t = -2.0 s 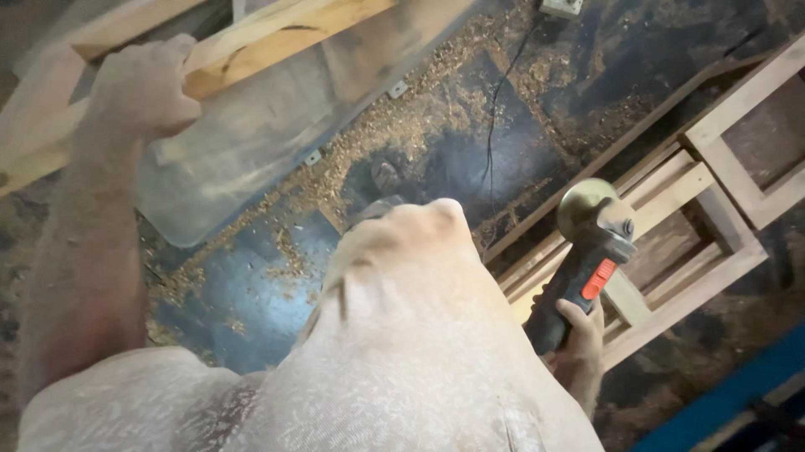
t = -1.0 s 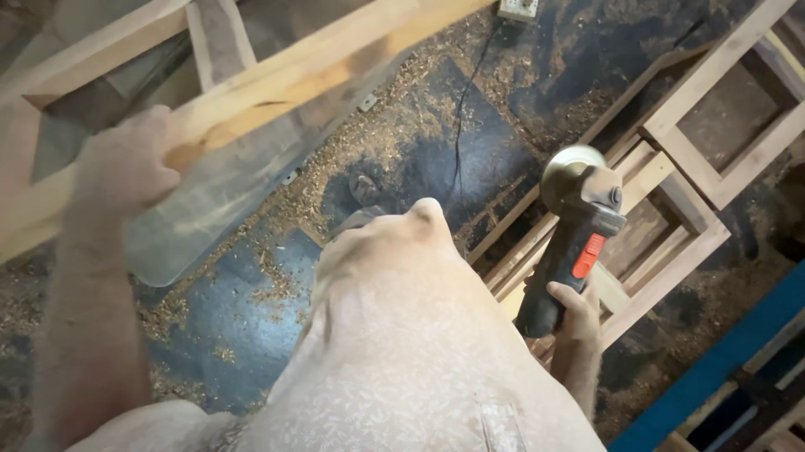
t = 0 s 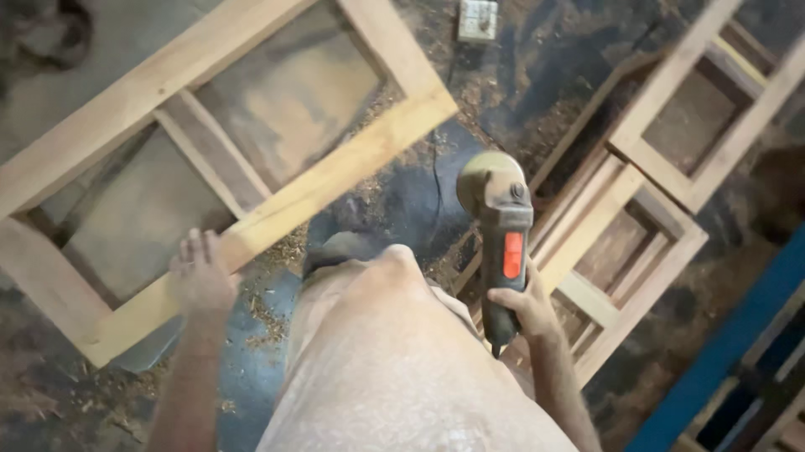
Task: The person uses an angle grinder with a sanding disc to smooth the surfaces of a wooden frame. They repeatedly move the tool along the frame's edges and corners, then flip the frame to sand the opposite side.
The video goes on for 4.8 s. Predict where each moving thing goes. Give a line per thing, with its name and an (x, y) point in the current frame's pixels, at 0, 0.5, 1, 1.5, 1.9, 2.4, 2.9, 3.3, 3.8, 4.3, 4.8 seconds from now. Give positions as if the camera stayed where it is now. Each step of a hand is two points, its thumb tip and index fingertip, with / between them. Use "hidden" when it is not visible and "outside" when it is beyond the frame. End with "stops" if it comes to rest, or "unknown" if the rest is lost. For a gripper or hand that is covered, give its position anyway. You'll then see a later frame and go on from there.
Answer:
angle grinder with sanding disc: (503, 241) (280, 141) (228, 67) (276, 109) (329, 136) (383, 176) (381, 94) (309, 6) (179, 136) (335, 14) (349, 79)
wooden frame with middle crossbar: (214, 157) (173, 182) stops
left hand: (254, 272)/(210, 230) (299, 145)/(298, 138) (232, 69)/(234, 48) (286, 120)/(285, 92) (340, 150)/(339, 119) (399, 192)/(389, 151) (397, 101)/(387, 70) outside (202, 139)/(185, 127) (361, 14)/outside (369, 83)/(345, 49)
right hand: (493, 294)/(496, 252) (286, 197)/(292, 156) (231, 128)/(261, 92) (269, 166)/(293, 135) (322, 192)/(341, 163) (370, 228)/(388, 203) (367, 162)/(389, 139) (328, 81)/(334, 71) (218, 190)/(227, 145) (344, 85)/(357, 65) (363, 150)/(371, 134)

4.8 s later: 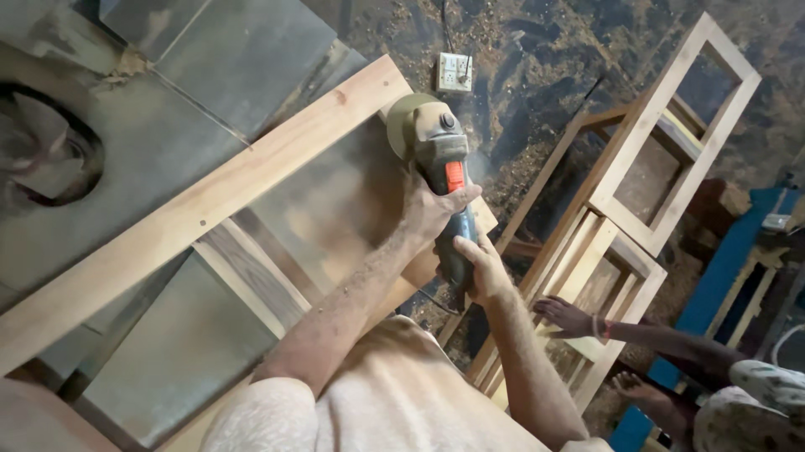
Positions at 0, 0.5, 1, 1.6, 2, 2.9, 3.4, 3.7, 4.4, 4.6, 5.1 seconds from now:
angle grinder with sanding disc: (445, 178) (479, 215) (509, 269) (388, 317) (276, 423) (449, 328) (582, 316) (588, 300) (615, 274) (563, 250) (424, 195)
wooden frame with middle crossbar: (262, 284) (262, 284) (262, 284) (262, 284) (262, 284) (298, 213) (281, 263) (196, 306) (265, 291) (253, 261) (261, 313)
left hand: (477, 190)/(446, 155) (511, 228)/(482, 193) (541, 286)/(498, 238) (413, 336)/(371, 298) (288, 442)/(257, 417) (344, 306)/(320, 266) (312, 350)/(299, 302) (238, 365)/(218, 306) (326, 356)/(316, 320) (318, 317)/(308, 291) (445, 203)/(434, 184)
right hand: (457, 240)/(451, 220) (488, 274)/(488, 243) (515, 328)/(512, 291) (421, 372)/(417, 324) outside/(321, 409) (449, 390)/(437, 334) (571, 371)/(560, 330) (575, 356)/(569, 316) (608, 339)/(593, 286) (567, 312)/(545, 264) (440, 254)/(419, 207)

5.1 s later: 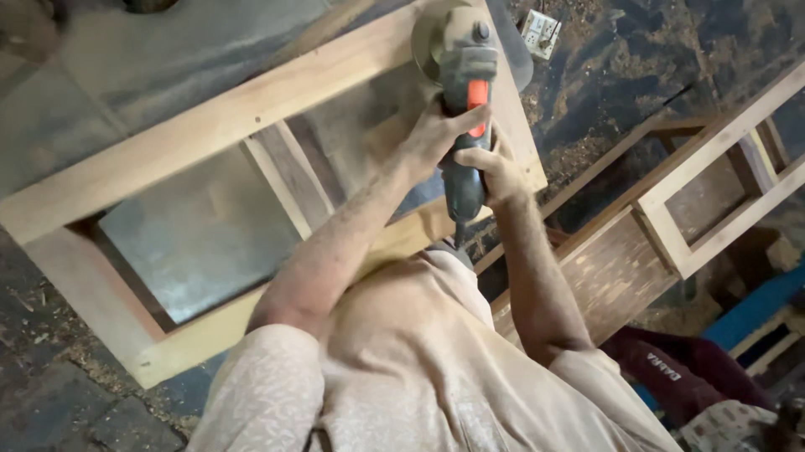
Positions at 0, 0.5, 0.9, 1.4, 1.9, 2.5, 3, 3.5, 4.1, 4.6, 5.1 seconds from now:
angle grinder with sanding disc: (467, 100) (472, 83) (434, 71) (353, 84) (250, 114) (103, 182) (93, 193) (232, 123) (304, 98) (402, 53) (371, 65)
left hand: (484, 111)/(478, 104) (498, 95)/(484, 72) (459, 71)/(438, 60) (367, 86)/(352, 77) (252, 111)/(243, 105) (100, 177)/(103, 173) (106, 187)/(98, 180) (242, 122)/(229, 114) (318, 97)/(300, 84) (426, 56)/(393, 30) (382, 63)/(358, 42)
right hand: (462, 158)/(457, 113) (470, 145)/(478, 110) (451, 131)/(449, 115) (380, 138)/(378, 115) (291, 158)/(290, 130) (151, 213)/(153, 179) (141, 224)/(141, 182) (270, 170)/(269, 134) (331, 151)/(333, 117) (418, 111)/(418, 95) (396, 114)/(384, 119)

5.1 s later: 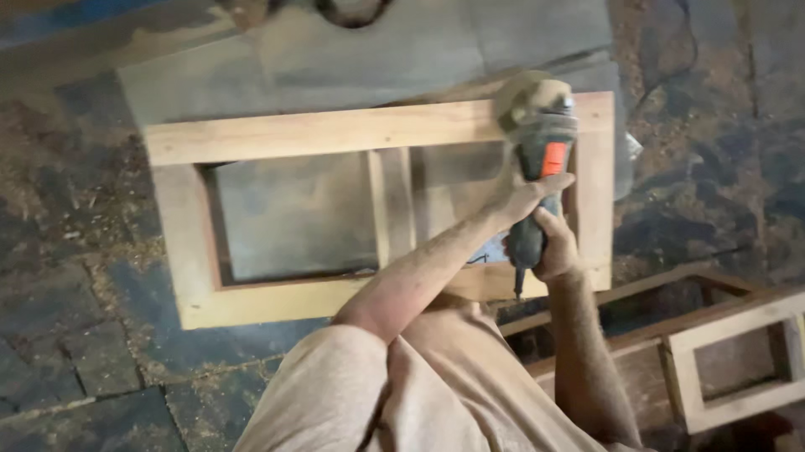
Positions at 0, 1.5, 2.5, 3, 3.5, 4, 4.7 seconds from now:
angle grinder with sanding disc: (542, 163) (312, 159) (479, 144) (558, 160) (400, 167) (357, 168) (230, 211)
left hand: (568, 175)/(538, 140) (329, 162)/(314, 148) (503, 156)/(480, 132) (586, 176)/(563, 137) (417, 178)/(398, 151) (374, 178)/(357, 154) (241, 217)/(227, 201)
right hand: (542, 210)/(522, 206) (332, 209)/(342, 179) (483, 193)/(478, 175) (552, 199)/(533, 194) (409, 214)/(401, 201) (368, 215)/(365, 203) (261, 255)/(270, 221)

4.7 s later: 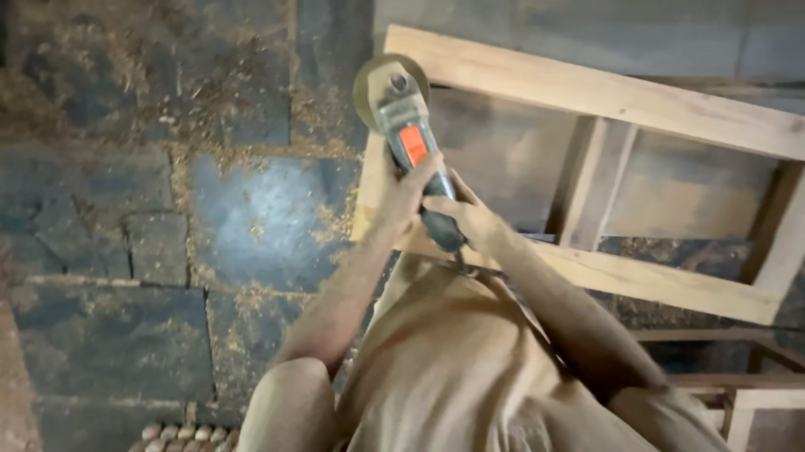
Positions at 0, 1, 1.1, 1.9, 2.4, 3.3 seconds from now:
angle grinder with sanding disc: (411, 146) (623, 294) (659, 305) (594, 307) (765, 404) (725, 430)
wooden frame with middle crossbar: (596, 183) (596, 183) (596, 183) (596, 183) (698, 147) (622, 131)
left hand: (430, 157)/(407, 133) (661, 330)/(646, 277) (700, 347)/(686, 288) (613, 342)/(582, 292) (568, 200)/(603, 182) (590, 13)/outside
right hand: (430, 202)/(436, 168) (612, 353)/(605, 312) (638, 360)/(630, 320) (585, 361)/(592, 311) (730, 438)/(729, 399) outside/(688, 429)

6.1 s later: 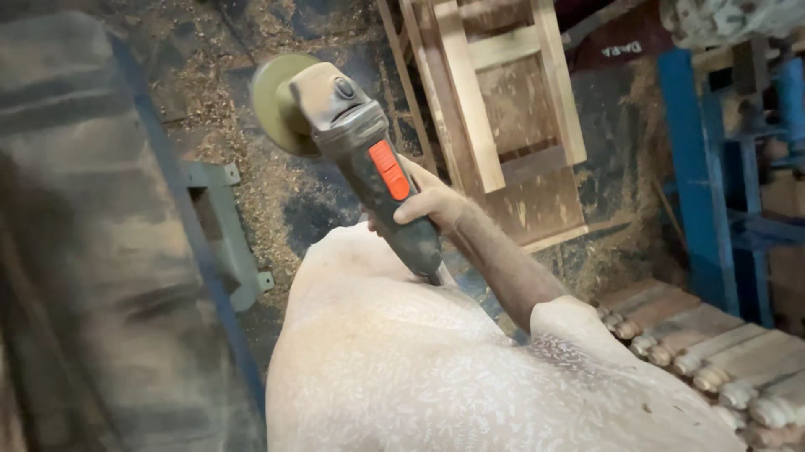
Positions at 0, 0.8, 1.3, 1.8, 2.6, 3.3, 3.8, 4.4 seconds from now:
angle grinder with sanding disc: (367, 163) (407, 198) (399, 193) (402, 188) (395, 164) (401, 162) (400, 162) (371, 180)
wooden frame with middle crossbar: hidden (33, 363) outside hidden hidden hidden hidden hidden
right hand: (399, 223)/(363, 168) (424, 239)/(400, 195) (405, 235)/(394, 192) (399, 239)/(403, 217) (397, 216)/(399, 174) (401, 211)/(401, 163) (397, 205)/(400, 164) (373, 227)/(376, 180)

